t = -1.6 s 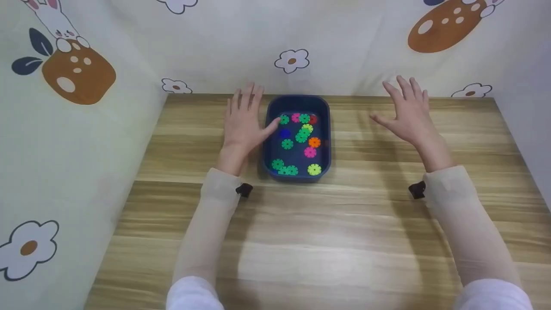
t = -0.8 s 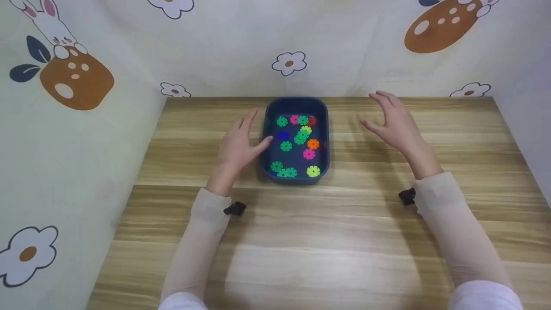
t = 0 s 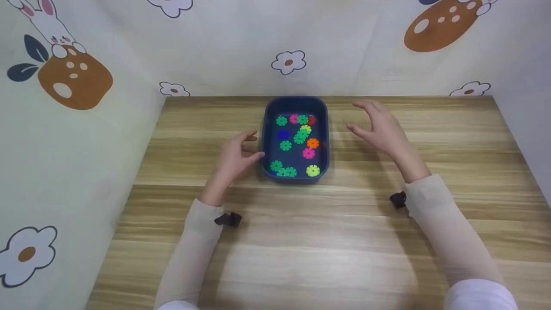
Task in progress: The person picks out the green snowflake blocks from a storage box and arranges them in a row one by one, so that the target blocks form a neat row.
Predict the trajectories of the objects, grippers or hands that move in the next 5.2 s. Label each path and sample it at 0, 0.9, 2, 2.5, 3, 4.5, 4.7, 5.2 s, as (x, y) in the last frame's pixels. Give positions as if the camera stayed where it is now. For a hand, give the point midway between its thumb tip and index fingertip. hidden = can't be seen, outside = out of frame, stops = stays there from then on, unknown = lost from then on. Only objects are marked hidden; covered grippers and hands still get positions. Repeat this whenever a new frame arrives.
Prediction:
right hand: (347, 117) (313, 122) (278, 150) (277, 169) (280, 176) (280, 174) (279, 174) (278, 168)

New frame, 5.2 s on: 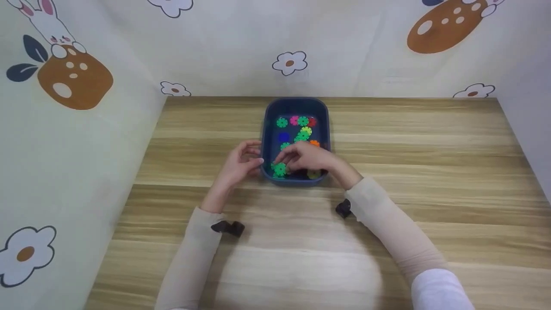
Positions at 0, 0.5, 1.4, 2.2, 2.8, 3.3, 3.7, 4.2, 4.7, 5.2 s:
green snowflake block: (280, 170) (279, 157) (290, 138) (305, 124) (317, 120) (325, 114) (334, 109) (339, 110) (341, 112) (343, 115)
right hand: (278, 169) (277, 157) (287, 138) (303, 124) (314, 120) (324, 115) (332, 110) (338, 112) (341, 114) (344, 117)

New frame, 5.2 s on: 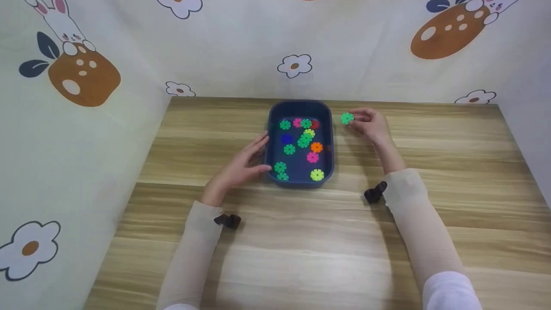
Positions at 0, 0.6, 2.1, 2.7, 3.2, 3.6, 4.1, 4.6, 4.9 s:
right hand: (347, 120) (349, 127) (351, 122) (346, 118) (328, 120) (302, 132) (282, 150) (278, 161) (277, 165)

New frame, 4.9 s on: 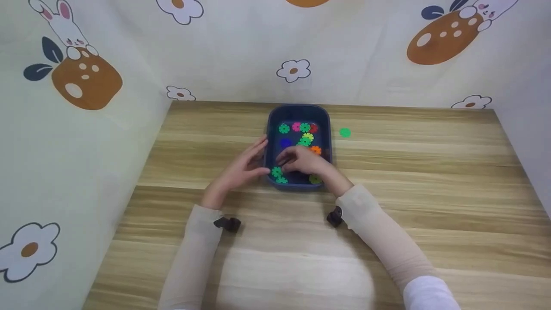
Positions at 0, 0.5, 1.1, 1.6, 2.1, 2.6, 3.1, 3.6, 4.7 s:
green snowflake block: (276, 172) hidden hidden (281, 177) (281, 171) (280, 163) (284, 156) (291, 146) (321, 126)
right hand: (276, 168) (273, 177) (273, 182) (274, 175) (275, 168) (277, 162) (282, 155) (290, 144) (321, 126)

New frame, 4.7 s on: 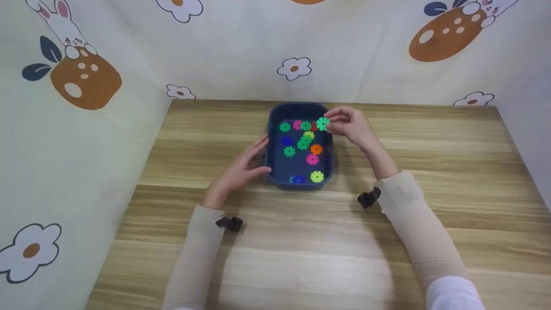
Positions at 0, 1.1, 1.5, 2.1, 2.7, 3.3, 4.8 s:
green snowflake block: (323, 124) (354, 121) (360, 122) (363, 127) (360, 130) (359, 130) hidden
right hand: (323, 124) (355, 122) (361, 124) (364, 128) (360, 131) (362, 130) (316, 131)

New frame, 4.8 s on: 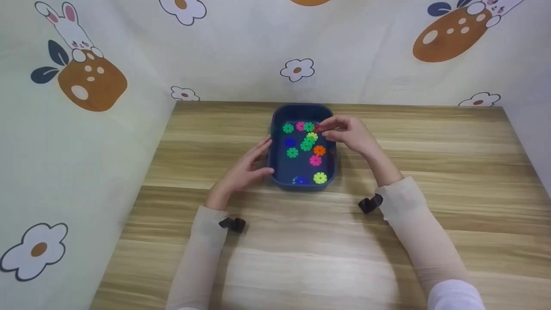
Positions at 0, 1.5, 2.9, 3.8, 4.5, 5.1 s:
green snowflake block: (294, 180) (294, 182) (286, 165) (296, 145) (331, 130) (367, 123)
right hand: (319, 132) (289, 183) (284, 165) (297, 144) (333, 130) (369, 123)

